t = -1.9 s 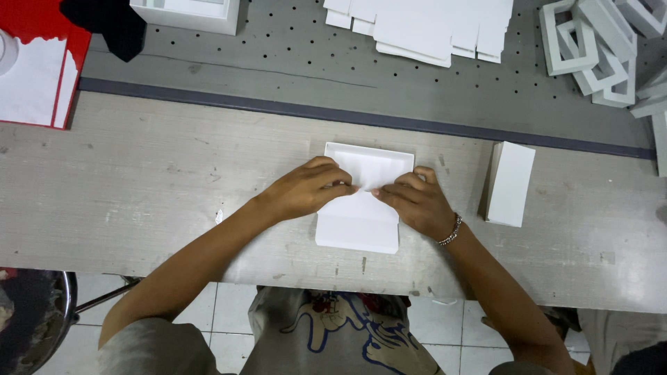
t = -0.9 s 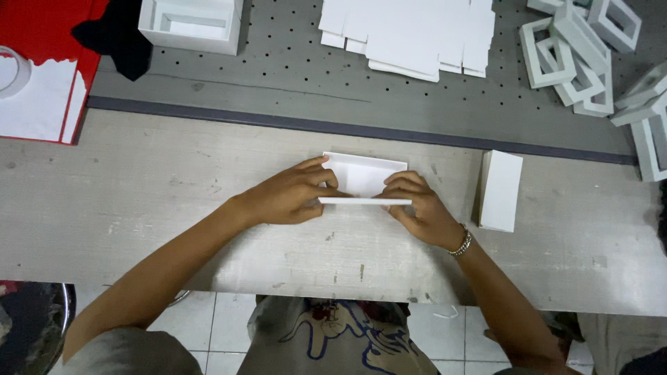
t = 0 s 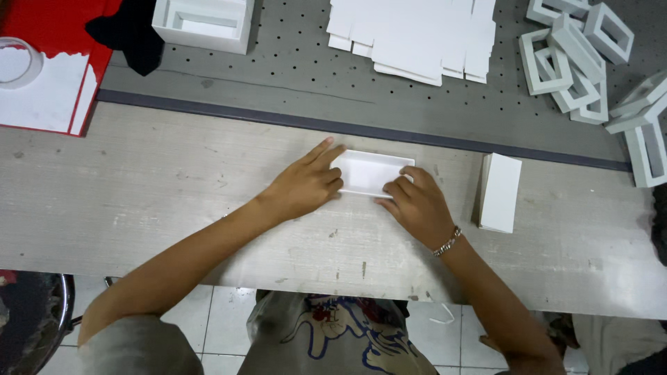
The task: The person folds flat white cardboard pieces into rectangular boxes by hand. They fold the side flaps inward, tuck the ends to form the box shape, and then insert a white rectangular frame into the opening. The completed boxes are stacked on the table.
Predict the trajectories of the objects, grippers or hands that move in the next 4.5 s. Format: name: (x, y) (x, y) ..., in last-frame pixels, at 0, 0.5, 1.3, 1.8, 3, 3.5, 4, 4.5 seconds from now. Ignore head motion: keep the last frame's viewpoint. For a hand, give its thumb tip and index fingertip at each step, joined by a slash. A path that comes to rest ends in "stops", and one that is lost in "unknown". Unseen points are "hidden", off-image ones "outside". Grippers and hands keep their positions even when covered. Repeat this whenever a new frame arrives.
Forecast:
white cardboard box: (374, 174) (374, 174) (374, 182) (381, 194) (372, 187) (360, 185) (346, 178) (346, 174)
left hand: (339, 196)/(337, 183) (339, 188)/(340, 188) (345, 203)/(343, 203) (345, 217)/(349, 218) (343, 233)/(344, 212) (325, 199)/(330, 193) (357, 216)/(365, 216) (363, 216)/(358, 198)
right hand: (378, 198)/(385, 190) (367, 200)/(371, 194) (349, 224)/(356, 216) (360, 224)/(360, 220) (345, 220)/(349, 204) (390, 222)/(387, 214) (376, 216)/(372, 209) (382, 214)/(372, 210)

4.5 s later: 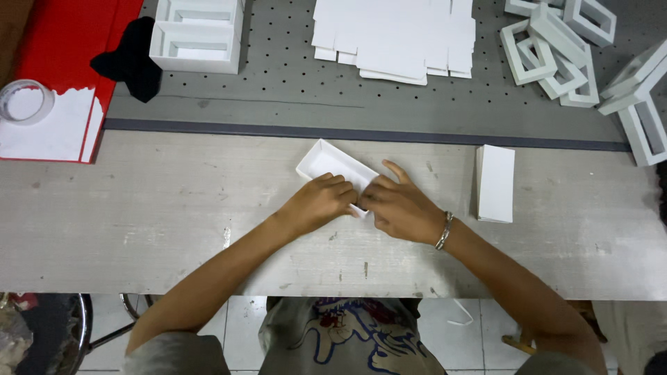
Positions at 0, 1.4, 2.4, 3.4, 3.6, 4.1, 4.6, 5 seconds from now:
white cardboard box: (339, 177) (354, 197) (404, 213) (398, 207) (395, 205) (397, 205) (387, 206) (385, 207)
white rectangular card insert: (497, 183) (502, 173) (435, 201) (397, 206) (393, 205) (396, 205) (383, 206) (382, 208)
left hand: (358, 216)/(352, 200) (317, 222)/(318, 168) (369, 233)/(370, 180) (355, 231)/(363, 193) (356, 230)/(358, 184) (358, 229)/(364, 193) (367, 210)/(367, 197) (353, 212)/(355, 199)
right hand: (377, 214)/(367, 210) (470, 181)/(497, 160) (468, 208)/(486, 194) (427, 198)/(438, 189) (421, 200)/(432, 190) (424, 198)/(433, 190) (403, 202)/(417, 192) (411, 221)/(413, 209)

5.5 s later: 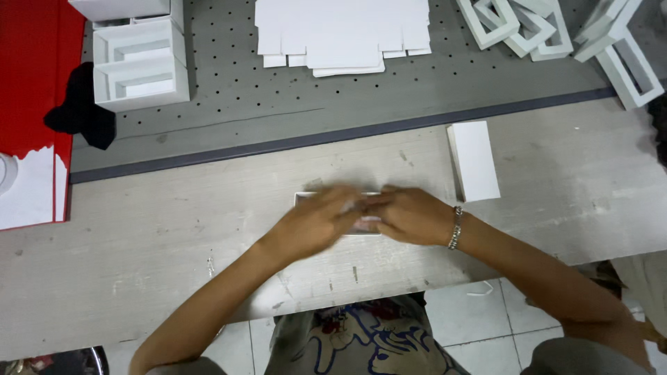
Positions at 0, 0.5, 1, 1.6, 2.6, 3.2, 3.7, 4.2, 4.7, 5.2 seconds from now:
white rectangular card insert: (352, 209) (339, 212) (346, 207) (340, 215) (340, 215) (340, 215) (340, 215) hidden hidden hidden
white rectangular foam frame: (610, 29) (610, 29) (610, 29) (610, 29) (584, 89) (458, 140) (373, 147) (362, 191) (344, 226) (330, 218)
white rectangular foam frame: (629, 71) (629, 71) (629, 71) (645, 63) (558, 117) (457, 184) (407, 217) (518, 160) stops
left hand: (354, 222)/(360, 212) (342, 239)/(347, 225) (346, 234)/(354, 207) (313, 240)/(316, 205) (315, 242)/(306, 194) (322, 231)/(313, 196) (351, 157)/(358, 135) (340, 200)/(340, 172) (324, 230)/(322, 198) (308, 243)/(299, 193)
right hand: (362, 229)/(362, 220) (372, 233)/(370, 220) (375, 226)/(371, 221) (601, 52)/(632, 38) (609, 98)/(574, 90) (481, 175)/(455, 177) (424, 209)/(410, 199) (534, 148)/(556, 149) (371, 210)/(371, 187) (368, 228)/(357, 187)

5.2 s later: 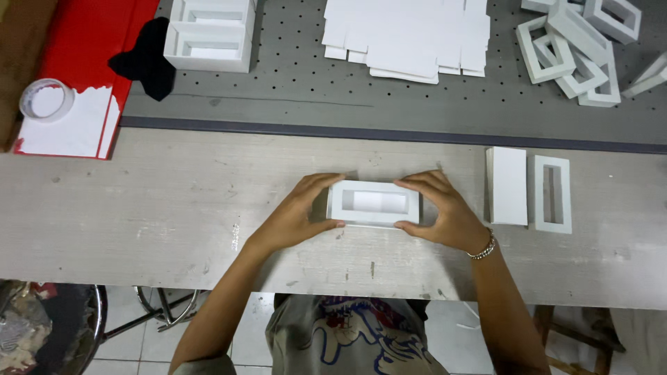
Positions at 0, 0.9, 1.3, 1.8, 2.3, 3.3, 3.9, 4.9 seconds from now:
left hand: (341, 226)/(344, 177) (341, 228)/(337, 174) (341, 229)/(337, 185) (340, 230)/(341, 179) (338, 217)/(340, 178) (337, 212)/(346, 198) (340, 207)/(351, 200) (340, 230)/(345, 177)
right hand: (399, 225)/(398, 183) (408, 218)/(415, 181) (396, 232)/(403, 183) (401, 230)/(405, 182) (400, 229)/(404, 180) (403, 217)/(397, 197) (400, 215)/(394, 199) (343, 242)/(336, 213)

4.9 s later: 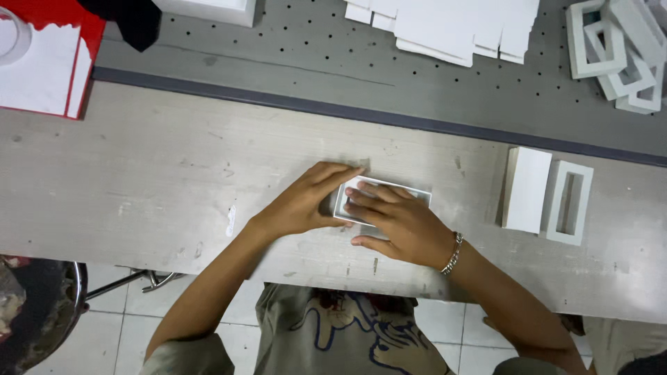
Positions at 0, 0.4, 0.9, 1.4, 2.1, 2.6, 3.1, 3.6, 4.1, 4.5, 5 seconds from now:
white cardboard box: (382, 203) (371, 187) (293, 76) outside outside outside stops
white rectangular foam frame: (382, 203) (371, 187) (293, 75) outside outside outside outside outside outside hidden hidden
flat white cardboard box blank: (441, 19) (441, 19) (441, 19) (441, 19) (441, 19) outside outside (374, 160) (380, 198) (375, 185) (371, 165)
left hand: (350, 229)/(362, 171) (341, 209)/(349, 185) (274, 118)/(266, 109) outside outside (297, 122)/(281, 92) (300, 132)/(293, 98) (316, 195)/(351, 182) (321, 225)/(345, 214) (329, 202)/(342, 185) (356, 213)/(363, 188)
right hand: (353, 243)/(346, 210) (374, 228)/(375, 179) (383, 170)/(400, 125) (368, 167)/(373, 140) (374, 162)/(375, 140) (429, 55)/(429, 31) (513, 10)/(514, 2) (381, 241)/(382, 247) (412, 234)/(392, 214) (403, 206)/(392, 196) (391, 209)/(387, 191)

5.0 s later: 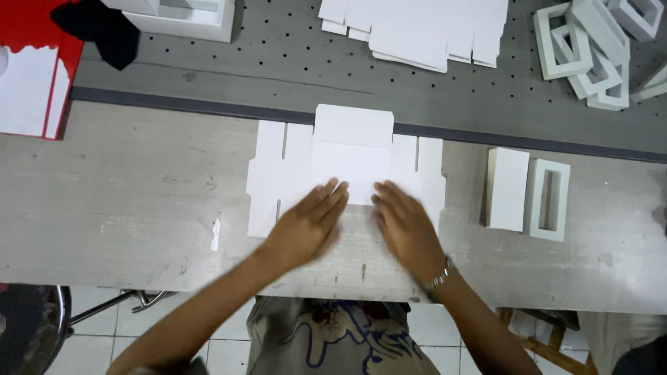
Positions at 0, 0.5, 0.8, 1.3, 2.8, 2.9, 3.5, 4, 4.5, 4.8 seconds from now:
flat white cardboard box blank: (348, 177) (349, 182) (351, 193) (347, 200) (345, 184) (345, 186) (345, 197) (344, 196) (342, 189) (344, 182)
left hand: (342, 223)/(348, 198) (356, 263)/(350, 199) (332, 197)/(304, 145) (318, 257)/(330, 244) (324, 236)/(330, 220) (332, 234)/(335, 217) (328, 235)/(330, 217) (327, 207)/(337, 188) (355, 235)/(360, 174) (363, 239)/(358, 182)
right hand: (376, 217)/(372, 199) (338, 238)/(348, 199) (381, 201)/(416, 157) (367, 271)/(360, 245) (366, 244)/(371, 223) (351, 249)/(353, 226) (357, 237)/(353, 211) (363, 205)/(360, 182) (368, 209)/(367, 189) (297, 219)/(305, 144)

